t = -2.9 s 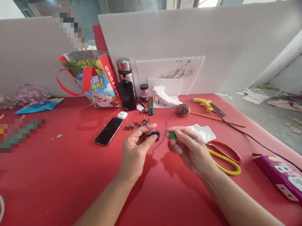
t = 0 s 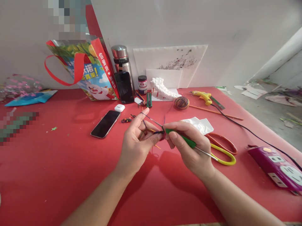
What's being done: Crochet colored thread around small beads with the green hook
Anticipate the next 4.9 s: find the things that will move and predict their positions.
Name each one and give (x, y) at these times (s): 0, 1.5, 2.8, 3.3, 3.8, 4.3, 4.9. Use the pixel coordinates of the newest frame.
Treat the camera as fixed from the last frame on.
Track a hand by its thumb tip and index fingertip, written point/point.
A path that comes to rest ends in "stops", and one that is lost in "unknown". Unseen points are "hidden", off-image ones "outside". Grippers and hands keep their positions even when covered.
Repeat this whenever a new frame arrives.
green-handled crochet hook: (181, 137) (196, 132) (195, 132) (194, 135) (177, 148) (180, 150) (192, 139)
left hand: (166, 131)/(149, 108) (164, 137)/(162, 113) (165, 135)/(161, 111) (166, 135)/(160, 112) (162, 130)/(156, 116) (162, 128)/(156, 102) (158, 134)/(163, 109)
right hand: (169, 133)/(165, 129) (184, 128)/(180, 132) (182, 127)/(179, 131) (180, 129)/(176, 132) (165, 142)/(156, 134) (166, 141)/(161, 137) (176, 133)/(174, 138)

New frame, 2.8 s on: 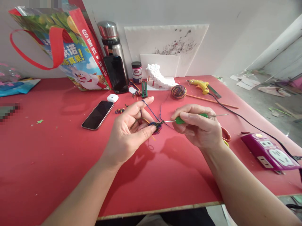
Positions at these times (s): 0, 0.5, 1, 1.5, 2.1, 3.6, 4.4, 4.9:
green-handled crochet hook: (191, 119) (190, 122) (172, 136) (175, 138) (188, 126) (187, 119) (177, 123) (174, 130)
small multicolored crochet piece: (156, 127) (156, 126) (153, 122) (152, 121) (151, 127) (158, 121) (153, 123) (154, 123)
left hand: (159, 123)/(155, 98) (160, 124)/(154, 99) (156, 119)/(150, 105) (156, 116)/(149, 87) (152, 123)/(157, 95) (159, 120)/(155, 96) (163, 124)/(134, 83) (163, 119)/(137, 83)
right hand: (178, 114)/(174, 118) (175, 116)/(171, 120) (159, 130)/(149, 123) (160, 130)/(154, 126) (171, 121)/(168, 126) (176, 111)/(169, 115) (164, 117)/(159, 120) (160, 124)/(154, 121)

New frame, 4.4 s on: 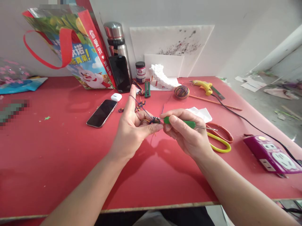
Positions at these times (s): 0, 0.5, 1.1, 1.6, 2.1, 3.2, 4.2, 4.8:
green-handled crochet hook: (179, 122) (176, 129) (184, 132) (192, 124) (186, 136) (188, 133) (177, 125) (172, 88)
small multicolored crochet piece: (156, 122) (157, 122) (161, 122) (168, 114) (160, 120) (160, 121) (154, 120) (151, 88)
left hand: (166, 123)/(138, 83) (166, 118)/(141, 83) (168, 120)/(149, 88) (162, 115)/(162, 124) unknown
right hand: (168, 116)/(162, 120) (163, 124)/(157, 120) (166, 123)/(157, 116) (175, 113)/(166, 108) (167, 124)/(158, 116) (168, 123)/(162, 120) (161, 120)/(152, 118) (159, 84)/(159, 86)

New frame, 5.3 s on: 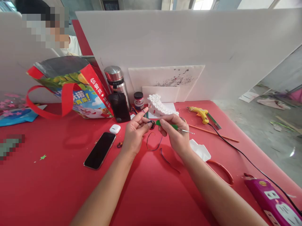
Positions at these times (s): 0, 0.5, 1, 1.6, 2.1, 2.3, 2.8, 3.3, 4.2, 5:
green-handled crochet hook: (168, 125) (167, 121) (169, 122) (168, 122) (166, 124) (165, 126) (169, 122) (175, 120) stops
left hand: (155, 122)/(149, 107) (156, 120)/(149, 105) (154, 117)/(150, 104) (158, 120)/(150, 105) (157, 120)/(146, 104) (157, 120)/(146, 105) (152, 119)/(147, 106) (152, 121)/(148, 104) (156, 122)/(151, 104) (158, 127)/(158, 115)
right hand: (160, 119)/(160, 122) (162, 117)/(160, 118) (162, 117)/(161, 119) (162, 117)/(161, 119) (160, 118)/(159, 119) (157, 123)/(156, 120) (163, 120)/(160, 118) (169, 118)/(168, 117) (167, 117)/(165, 116) (172, 114)/(166, 119)

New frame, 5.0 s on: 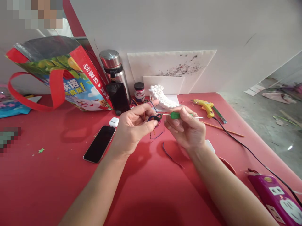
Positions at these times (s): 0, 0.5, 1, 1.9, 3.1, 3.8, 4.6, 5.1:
green-handled crochet hook: (181, 116) (192, 116) (194, 117) hidden (195, 124) (186, 118) (178, 118) (179, 117)
small multicolored crochet piece: (156, 120) (159, 125) (159, 125) (152, 117) (156, 129) (164, 121) (159, 119) (160, 119)
left hand: (162, 122)/(162, 108) (163, 129)/(164, 123) (163, 130)/(165, 122) (154, 116)/(154, 104) (156, 129)/(166, 123) (169, 121)/(167, 109) (163, 120)/(156, 106) (162, 118)/(153, 114)
right hand: (179, 107)/(171, 113) (186, 111)/(180, 117) (184, 111)/(179, 115) (157, 128)/(150, 121) (176, 119)/(182, 131) (178, 110)/(176, 117) (175, 110)/(169, 114) (174, 109)/(170, 114)

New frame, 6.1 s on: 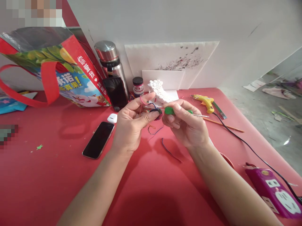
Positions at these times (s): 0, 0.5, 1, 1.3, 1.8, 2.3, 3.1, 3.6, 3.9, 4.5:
green-handled crochet hook: (178, 112) (177, 112) (176, 113) (175, 113) (177, 112) (176, 113) (174, 116) (180, 112) (183, 111) (187, 111)
left hand: (163, 113)/(154, 95) (164, 113)/(150, 91) (162, 111)/(149, 90) (161, 112)/(152, 92) (165, 112)/(154, 89) (163, 112)/(152, 89) (161, 111)/(151, 91) (157, 110)/(148, 88) (158, 110)/(149, 89) (157, 113)/(152, 90)
right hand: (171, 104)/(167, 109) (174, 103)/(168, 106) (172, 103)/(166, 108) (172, 104)/(165, 106) (171, 103)/(166, 107) (169, 103)/(164, 107) (171, 106)/(164, 108) (175, 102)/(169, 107) (176, 101)/(173, 108) (179, 102)/(176, 109)

